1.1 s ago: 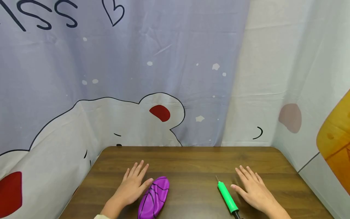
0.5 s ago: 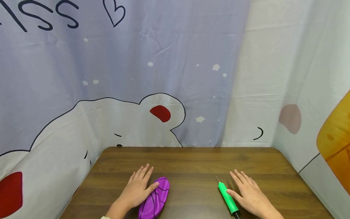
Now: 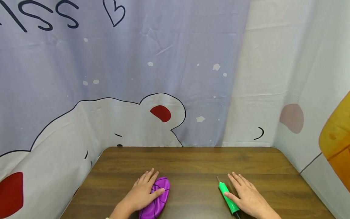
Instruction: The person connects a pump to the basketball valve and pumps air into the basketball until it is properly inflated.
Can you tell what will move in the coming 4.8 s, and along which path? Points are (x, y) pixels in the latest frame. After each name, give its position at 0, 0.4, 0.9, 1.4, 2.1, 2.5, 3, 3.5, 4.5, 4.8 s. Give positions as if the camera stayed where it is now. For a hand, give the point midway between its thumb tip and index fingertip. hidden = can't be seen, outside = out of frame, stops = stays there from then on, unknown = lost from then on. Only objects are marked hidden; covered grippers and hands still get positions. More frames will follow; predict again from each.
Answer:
purple mini basketball: (155, 200) (155, 200) (157, 200) (160, 199) (161, 192) (162, 190) (168, 191) (169, 189) (171, 191) (170, 193)
green hand pump with black plunger: (229, 199) (229, 199) (229, 199) (228, 198) (230, 192) (231, 191) (229, 189) (226, 188) (217, 179) (216, 176)
left hand: (160, 178) (161, 179) (164, 184) (167, 188) (172, 182) (175, 184) (175, 183) (176, 185) (178, 180) (178, 182)
right hand: (223, 181) (221, 184) (219, 188) (219, 190) (221, 187) (221, 186) (219, 185) (216, 183) (208, 176) (210, 175)

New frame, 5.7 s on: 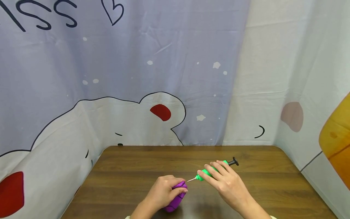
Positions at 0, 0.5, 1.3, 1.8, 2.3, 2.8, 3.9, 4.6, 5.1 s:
green hand pump with black plunger: (213, 170) (210, 171) (207, 173) (204, 174) (204, 175) (204, 177) (205, 179) stops
right hand: (203, 172) (200, 172) (195, 175) (193, 178) (192, 179) (193, 179) (194, 179) (192, 180) (191, 181)

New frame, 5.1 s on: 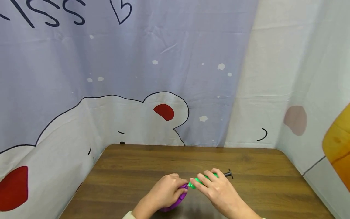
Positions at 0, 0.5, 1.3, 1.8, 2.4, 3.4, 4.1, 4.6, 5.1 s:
purple mini basketball: (173, 198) (169, 196) (163, 193) (155, 188) (157, 188) stops
green hand pump with black plunger: (206, 180) (205, 182) (202, 184) (194, 183) (195, 185) (194, 181) stops
left hand: (187, 186) (185, 186) (182, 189) (173, 184) (189, 182) (197, 175) (194, 178) stops
right hand: (194, 181) (194, 182) (193, 182) (197, 180) (198, 184) (210, 173) (229, 167) (229, 168) (211, 172)

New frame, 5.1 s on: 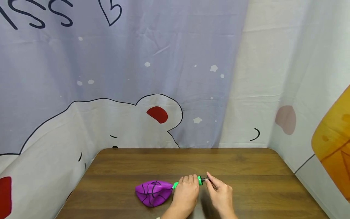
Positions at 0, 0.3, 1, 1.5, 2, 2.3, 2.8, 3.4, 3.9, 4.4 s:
right hand: (205, 174) (210, 174) (220, 170) (205, 175) (227, 171) (225, 172) (206, 176) (228, 174) (216, 173) (211, 176)

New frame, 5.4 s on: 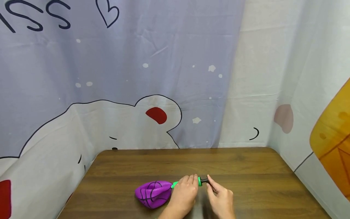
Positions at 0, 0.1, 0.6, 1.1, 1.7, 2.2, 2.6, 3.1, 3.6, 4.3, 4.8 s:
right hand: (206, 178) (205, 177) (223, 172) (217, 174) (215, 175) (223, 174) (205, 181) (222, 175) (208, 182) (219, 177) (214, 179)

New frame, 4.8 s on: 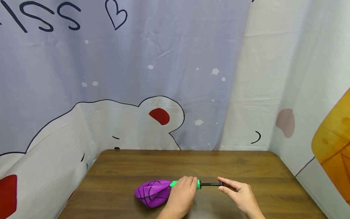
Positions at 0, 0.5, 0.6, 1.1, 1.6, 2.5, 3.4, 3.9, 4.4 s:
right hand: (216, 181) (206, 182) (211, 181) (227, 180) (204, 184) (224, 183) (214, 183) (223, 183) (201, 184)

